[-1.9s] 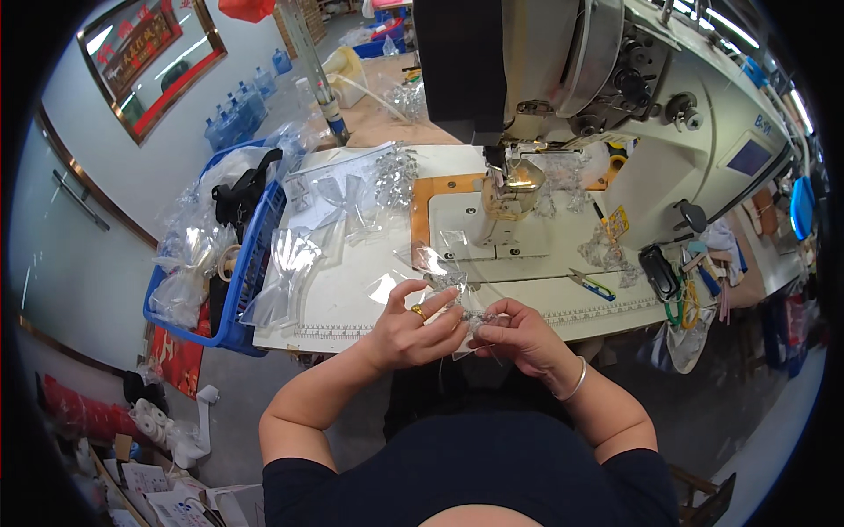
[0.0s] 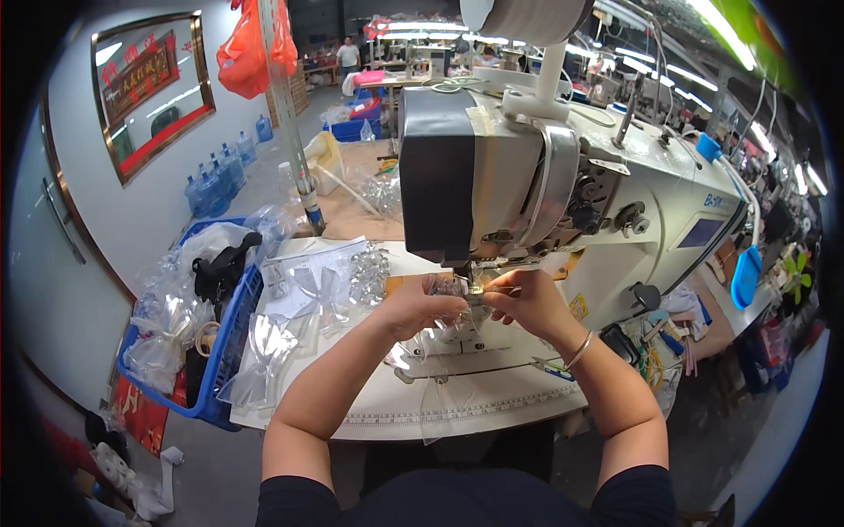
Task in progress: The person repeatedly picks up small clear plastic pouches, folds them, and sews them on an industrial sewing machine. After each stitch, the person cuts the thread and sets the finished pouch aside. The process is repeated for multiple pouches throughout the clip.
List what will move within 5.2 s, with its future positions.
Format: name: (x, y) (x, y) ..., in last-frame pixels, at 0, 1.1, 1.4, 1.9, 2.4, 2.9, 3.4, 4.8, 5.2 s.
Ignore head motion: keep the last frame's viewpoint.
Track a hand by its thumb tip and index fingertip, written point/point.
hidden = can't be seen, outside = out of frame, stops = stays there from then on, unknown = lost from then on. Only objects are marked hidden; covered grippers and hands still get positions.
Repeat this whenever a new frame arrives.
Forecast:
clear plastic bow-shaped piece with silver ornament: (448, 329) (442, 337) (443, 338) (440, 339) (441, 340) (441, 339) (405, 351) (425, 384) (432, 388)
green and blue thread snips: (554, 369) hidden hidden hidden hidden hidden (542, 368) (453, 405) (453, 399)
left hand: (462, 302)/(462, 294) (462, 288)/(457, 263) (461, 283)/(456, 263) (458, 288)/(457, 259) (459, 284)/(455, 257) (463, 281)/(455, 260) (387, 341)/(375, 318) (416, 412)/(427, 422) (425, 424)/(426, 426)
right hand: (487, 298)/(490, 295) (485, 271)/(490, 267) (486, 272)/(491, 266) (488, 270)/(494, 264) (486, 266)/(496, 269) (485, 264)/(493, 265) (542, 376)/(546, 364) (486, 407)/(477, 390) (470, 404)/(460, 390)

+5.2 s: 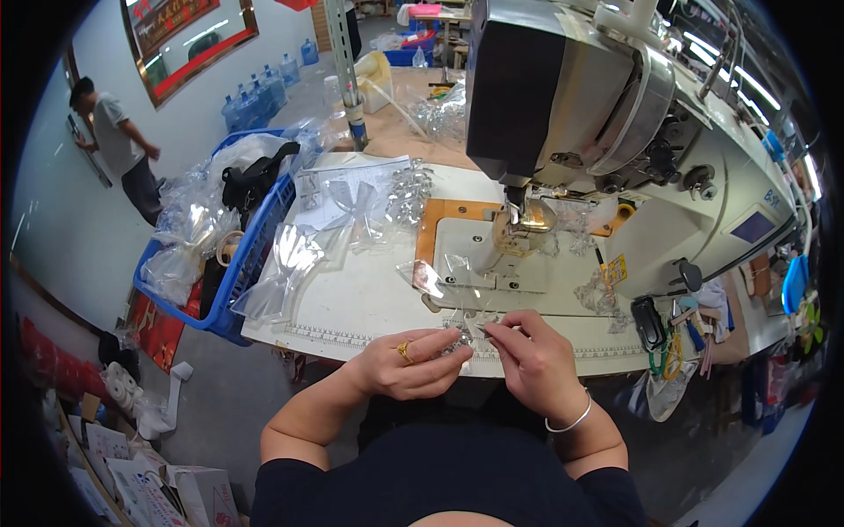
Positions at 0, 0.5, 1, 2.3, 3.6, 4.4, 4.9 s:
clear plastic bow-shaped piece with silver ornament: (462, 320) (463, 323) (448, 304) (457, 314) (454, 314) (452, 314) (448, 311)
green and blue thread snips: (492, 333) (510, 341) (485, 325) (496, 285) (502, 305) (496, 303) (497, 299)
left hand: (447, 359)/(448, 362) (448, 357)/(456, 359) (434, 321)/(403, 288) (460, 335)/(465, 321) (452, 326)/(462, 330) (449, 322)/(460, 322) (444, 321)/(448, 326)
right hand: (498, 345)/(491, 327) (494, 345)/(496, 315) (462, 322)/(457, 312) (472, 283)/(471, 286) (498, 281)/(479, 289) (478, 289)/(465, 297) (471, 295)/(464, 296)

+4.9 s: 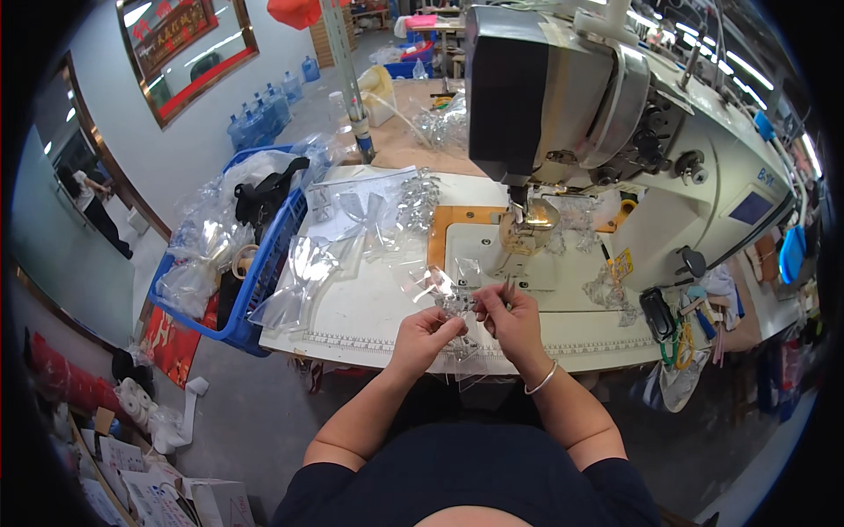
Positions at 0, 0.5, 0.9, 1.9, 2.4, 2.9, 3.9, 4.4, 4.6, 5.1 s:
clear plastic bow-shaped piece with silver ornament: (460, 311) (462, 296) (452, 292) (463, 304) (466, 305) (476, 321) (487, 324) (497, 329) (497, 320) (500, 297)
green and blue thread snips: (506, 296) (512, 301) (488, 316) (509, 311) (513, 309) (572, 315) stops
left hand: (457, 321)/(462, 326) (453, 308)/(432, 281) (460, 313)/(451, 279) (465, 300)/(467, 292) (467, 305)/(471, 297) (482, 333)/(490, 325) (484, 336)/(498, 322) (510, 342)/(525, 320) (520, 317)/(527, 307) (534, 282)/(531, 267)
right hand: (482, 294)/(475, 295) (479, 297)/(487, 292) (466, 310)/(462, 287) (483, 320)/(485, 315) (487, 325)/(490, 319) (546, 307)/(557, 284) (507, 336)/(508, 337) (542, 335)/(548, 330) (539, 318)/(544, 314) (553, 285)/(560, 281)

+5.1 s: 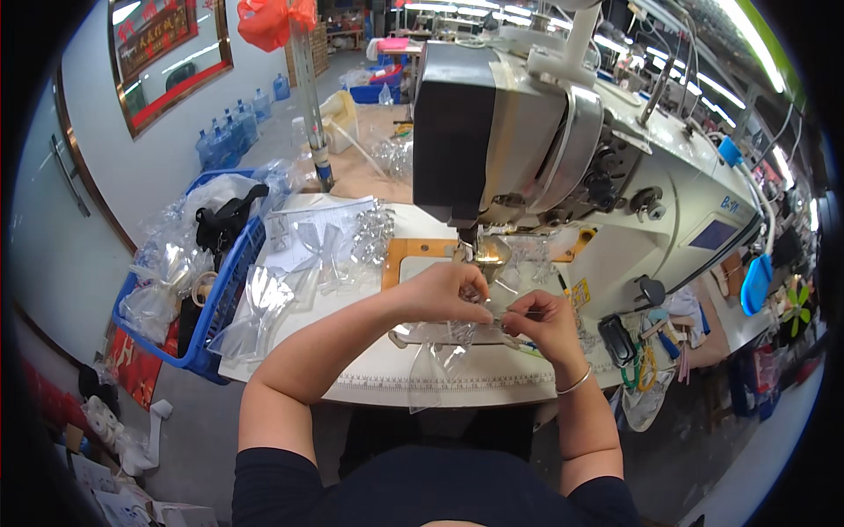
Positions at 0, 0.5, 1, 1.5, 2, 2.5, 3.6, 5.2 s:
clear plastic bow-shaped piece with silver ornament: (451, 332) (449, 297) (445, 287) (443, 291) (442, 294) (442, 295) (421, 339) (420, 341)
green and blue thread snips: (525, 347) (525, 347) (525, 347) (525, 347) (525, 347) (525, 347) (475, 355) (458, 358)
left hand: (485, 317)/(483, 302) (473, 276)/(471, 260) (452, 249)/(452, 240) (446, 246)/(452, 233) (449, 247)/(452, 234) (449, 245)/(453, 231) (395, 349)/(404, 355) (417, 355)/(417, 335)
right hand: (505, 319)/(512, 315) (494, 289)/(503, 290) (492, 254)/(500, 263) (493, 249)/(506, 263) (490, 243)/(506, 261) (491, 246)/(501, 248) (471, 358)/(471, 337) (438, 371)/(436, 354)

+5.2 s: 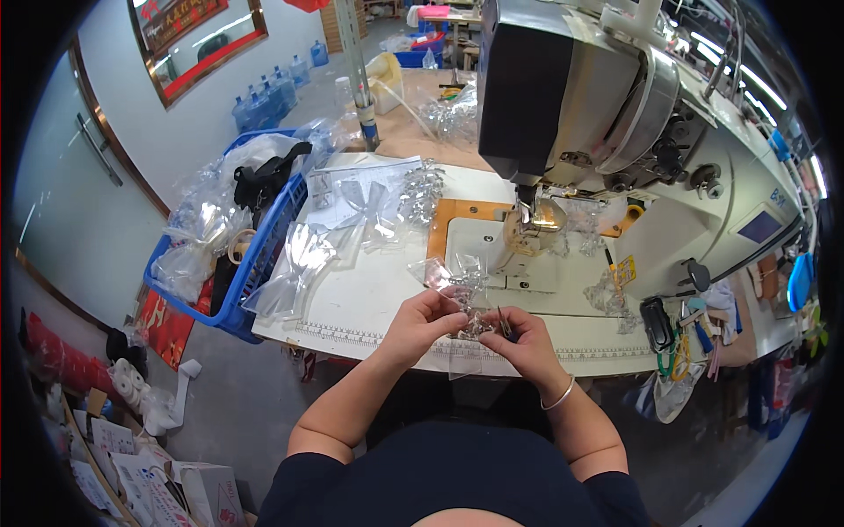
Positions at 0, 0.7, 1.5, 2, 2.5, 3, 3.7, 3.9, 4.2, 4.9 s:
clear plastic bow-shaped piece with silver ornament: (467, 306) (474, 323) (473, 322) (452, 299) (445, 294) (457, 306) (462, 313) stops
green and blue thread snips: (505, 325) (502, 331) (492, 343) (505, 313) (553, 314) (570, 323) stops
left hand: (463, 320)/(464, 299) (458, 329)/(458, 327) (457, 330)/(459, 325) (442, 304)/(447, 281) (423, 291)/(431, 284) (443, 312)/(450, 310) (445, 330)/(447, 308) (442, 342)/(447, 313) (438, 351)/(449, 314) (438, 350)/(449, 312)
right hand: (482, 338)/(481, 320) (502, 347)/(502, 328) (498, 345)/(499, 331) (496, 317)/(503, 301) (542, 315)/(547, 304) (474, 317)/(470, 312) (475, 314)/(478, 316) (476, 316)/(479, 318) (479, 318)/(478, 317) (480, 324)/(481, 321)

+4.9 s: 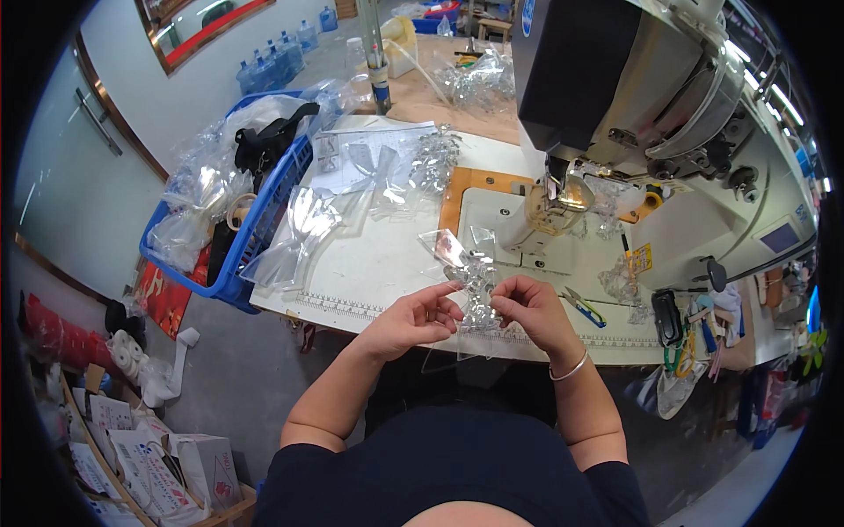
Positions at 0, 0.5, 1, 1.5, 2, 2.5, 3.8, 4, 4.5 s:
clear plastic bow-shaped piece with silver ornament: (477, 292) (470, 293) (469, 295) (456, 275) (458, 274) (454, 287) (465, 295) (464, 295) (469, 301)
left hand: (448, 329)/(461, 288) (425, 274)/(429, 266) (423, 275)/(428, 270) (451, 306)/(443, 253) (425, 291)/(439, 260) (399, 275)/(414, 250) (402, 280)/(426, 276) (413, 298)/(435, 266) (441, 301)/(445, 275)
right hand: (494, 302)/(494, 299) (488, 306)/(491, 302) (487, 302)/(488, 301) (474, 309)/(465, 293) (477, 308)/(465, 290) (483, 315)/(471, 304) (466, 268)/(472, 270) (478, 247)/(479, 249) (481, 243)/(482, 245)

